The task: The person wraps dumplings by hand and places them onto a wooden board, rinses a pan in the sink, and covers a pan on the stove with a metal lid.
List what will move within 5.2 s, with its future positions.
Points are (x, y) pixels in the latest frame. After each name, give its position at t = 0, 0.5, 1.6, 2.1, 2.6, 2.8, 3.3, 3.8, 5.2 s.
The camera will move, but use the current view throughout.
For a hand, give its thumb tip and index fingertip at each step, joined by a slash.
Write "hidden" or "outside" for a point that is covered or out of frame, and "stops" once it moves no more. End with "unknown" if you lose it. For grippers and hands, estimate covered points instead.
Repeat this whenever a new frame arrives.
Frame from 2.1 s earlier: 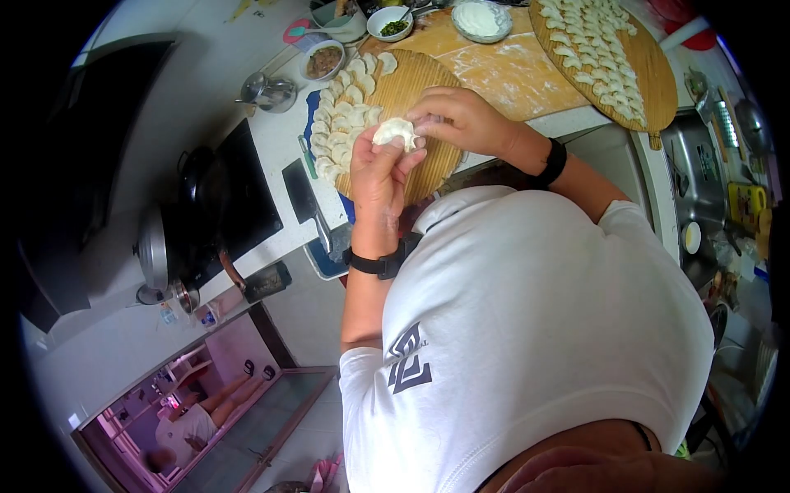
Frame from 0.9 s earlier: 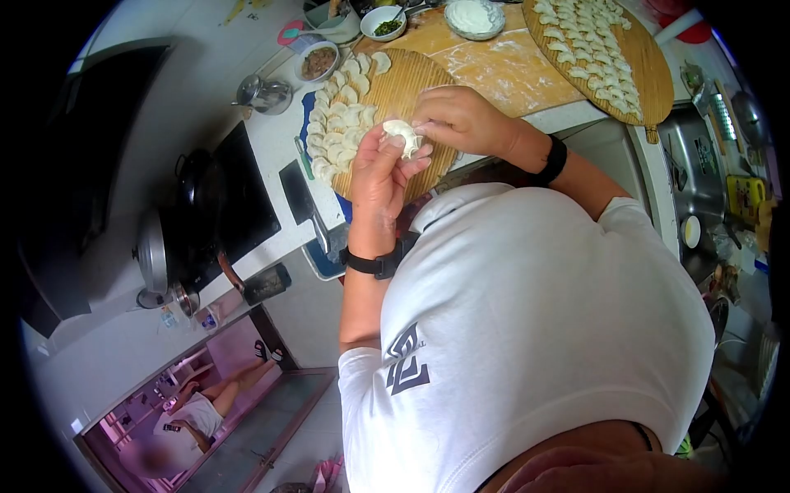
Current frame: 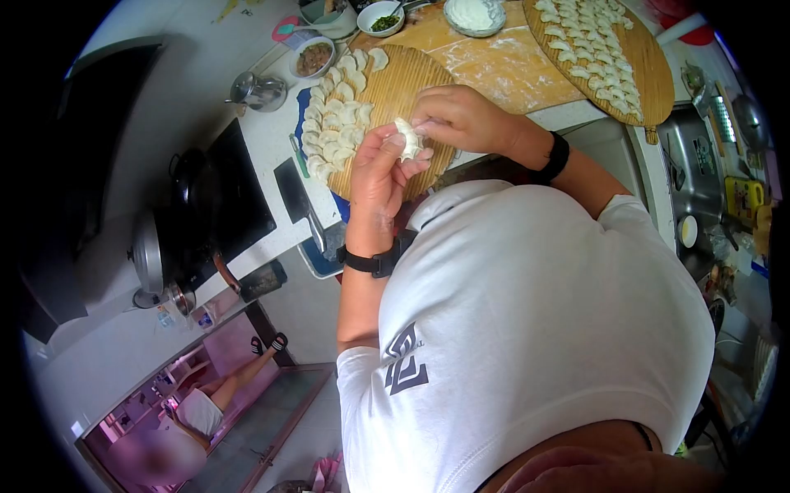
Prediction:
white dumpling: (409, 138) (400, 143) (398, 154) (424, 160) (434, 136) (430, 127) (479, 96) (635, 38) hidden
left hand: (397, 137)/(400, 128) (387, 139)/(393, 131) (390, 144)/(396, 142) (421, 143)/(429, 137) (422, 134)/(435, 121) (414, 127)/(423, 112) (475, 108)/(470, 83) (553, 73)/(542, 60) (497, 81)/(489, 80)
right hand: (425, 128)/(420, 122) (418, 123)/(412, 117) (404, 136)/(406, 135) (473, 112)/(471, 107) (586, 56)/(579, 63) (439, 116)/(449, 123) (470, 103)/(470, 94) (633, 39)/(636, 37) (626, 9)/(625, 4)

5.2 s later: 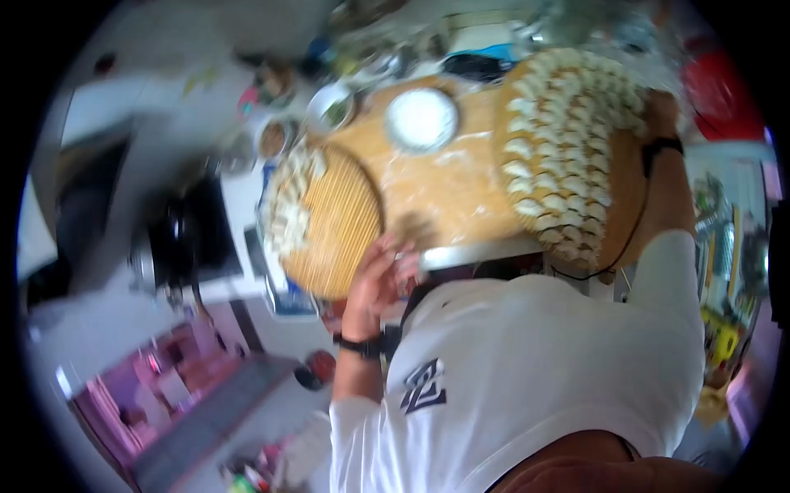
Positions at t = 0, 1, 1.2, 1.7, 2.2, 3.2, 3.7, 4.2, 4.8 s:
white dumpling: hidden (299, 234) (297, 238) (392, 215) (434, 202) stops
left hand: (389, 253)/(394, 236) (300, 240)/(294, 248) (297, 245)/(289, 251) (382, 227)/(375, 219) (438, 219)/(434, 202) (429, 245)/(409, 214) (427, 279)/(416, 256) (390, 303)/(378, 287) (308, 298)/(304, 285)
right hand: (648, 105)/(649, 97) (446, 206)/(449, 198) (443, 213)/(444, 204) (446, 231)/(447, 224) (522, 263)/(527, 255) (561, 354)/(564, 349) (544, 308)/(547, 301) (484, 277)/(484, 272) (396, 258)/(398, 254)

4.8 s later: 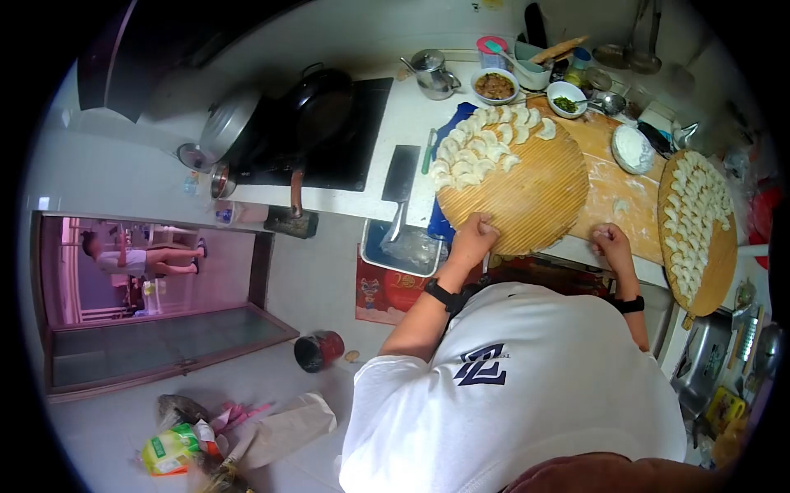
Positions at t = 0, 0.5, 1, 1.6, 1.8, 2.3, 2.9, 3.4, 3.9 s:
white dumpling: (621, 206) (621, 206) (621, 206) (621, 208) (616, 205) (610, 185) (593, 198) (591, 186) (594, 171)
left hand: (495, 232)/(488, 219) (458, 205)/(456, 199) (494, 234)/(492, 231) (506, 256)/(504, 254) (509, 258)/(508, 255) (519, 258)/(517, 253) (594, 210)/(585, 192) (594, 191)/(595, 180) (593, 176)/(586, 163)
right hand: (595, 233)/(595, 232) (597, 222)/(597, 221) (629, 207)/(633, 210) (630, 214)/(629, 198) (623, 210)/(621, 196) (610, 188)/(616, 182) (595, 206)/(595, 197) (608, 196)/(601, 185) (615, 194)/(617, 186)

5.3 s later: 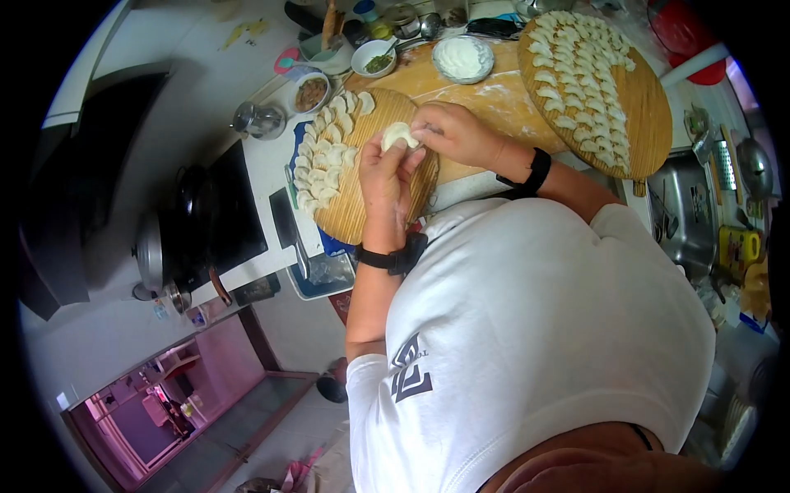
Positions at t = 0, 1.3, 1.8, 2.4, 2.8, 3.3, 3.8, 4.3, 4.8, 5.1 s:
white dumpling: (399, 134) (415, 135) (425, 140) (437, 144) (455, 144) (478, 138) (576, 114) (648, 72) hidden hidden
left hand: (400, 141)/(393, 131) (408, 139)/(410, 131) (415, 139)/(417, 132) (427, 139)/(430, 134) (444, 137)/(450, 134) (473, 127)/(477, 121) (537, 123)/(540, 110) (460, 128)/(463, 125) (393, 170)/(397, 167) (368, 200)/(375, 194)
right hand: (418, 135)/(416, 126) (435, 129)/(430, 122) (441, 127)/(436, 121) (451, 128)/(445, 120) (465, 133)/(459, 127) (494, 119)/(490, 106) (580, 104)/(576, 102) (648, 66)/(650, 73) (632, 61)/(632, 61) (635, 55)/(645, 60)

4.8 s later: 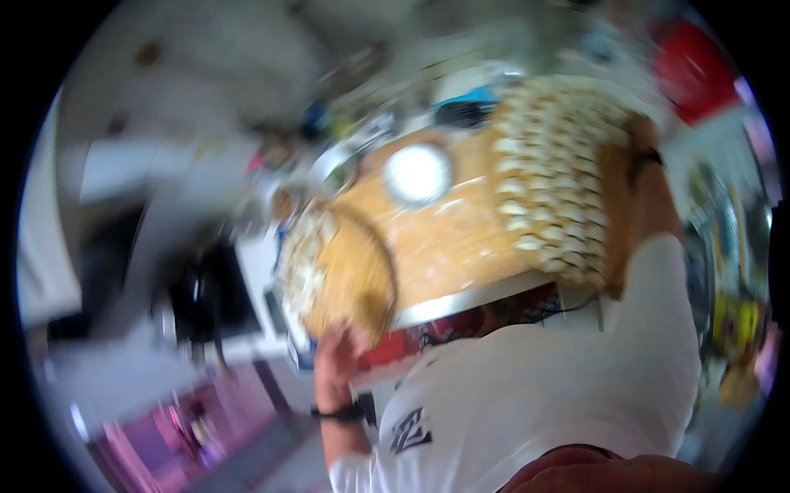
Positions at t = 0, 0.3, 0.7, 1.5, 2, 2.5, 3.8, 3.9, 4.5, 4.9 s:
large domed metal lid: (166, 318) (166, 318) (166, 318) (166, 318) (166, 318) (166, 318) (157, 339) (156, 339) (211, 343) (243, 356)
silver aluminum wok: hidden hidden hidden (206, 289) (206, 289) (206, 289) (206, 289) (206, 289) (192, 292) (178, 301)
left hand: (338, 332)/(345, 321) (324, 349)/(331, 339) (292, 395)/(296, 389) (249, 416)/(250, 412) (204, 383)/(205, 379) (190, 366)/(191, 364) unknown
right hand: (629, 122)/(630, 121) (633, 115)/(644, 118) (554, 142)/(556, 130) (224, 396)/(221, 387) (196, 393)/(195, 387) (158, 373)/(159, 367) unknown

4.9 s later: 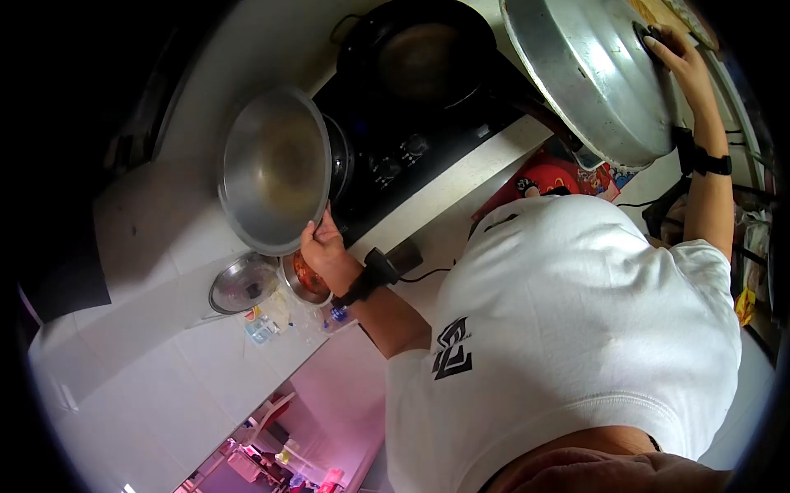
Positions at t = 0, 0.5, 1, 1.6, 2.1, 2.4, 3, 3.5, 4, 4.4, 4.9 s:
large domed metal lid: (592, 76) (612, 59) (629, 56) (660, 83) (645, 60) (635, 54) (609, 56) (613, 63) (615, 66) (628, 70) (631, 75)
black wok with wooden handle: (417, 55) (417, 55) (417, 55) (413, 59) (417, 49) (402, 28) (355, 29) (311, 38) (300, 44) (282, 56) (269, 73)
left hand: (310, 222)/(305, 208) (308, 228)/(302, 221) (443, 147)/(462, 138) (514, 81)/(514, 91) (507, 95)/(506, 97) (505, 87)/(508, 87) (443, 111)/(449, 104) (376, 133)/(383, 126) (355, 147)/(357, 143) (320, 171)/(320, 168) (300, 205)/(304, 199)
right hand: (650, 38)/(651, 28) (667, 36)/(670, 28) (659, 39)/(665, 27) (693, 69)/(698, 65) (681, 49)/(685, 43) (675, 45)/(678, 36) (656, 48)/(660, 36) (656, 53)/(661, 41) (662, 58)/(668, 47) (670, 63)/(676, 52) (677, 73)/(686, 63)

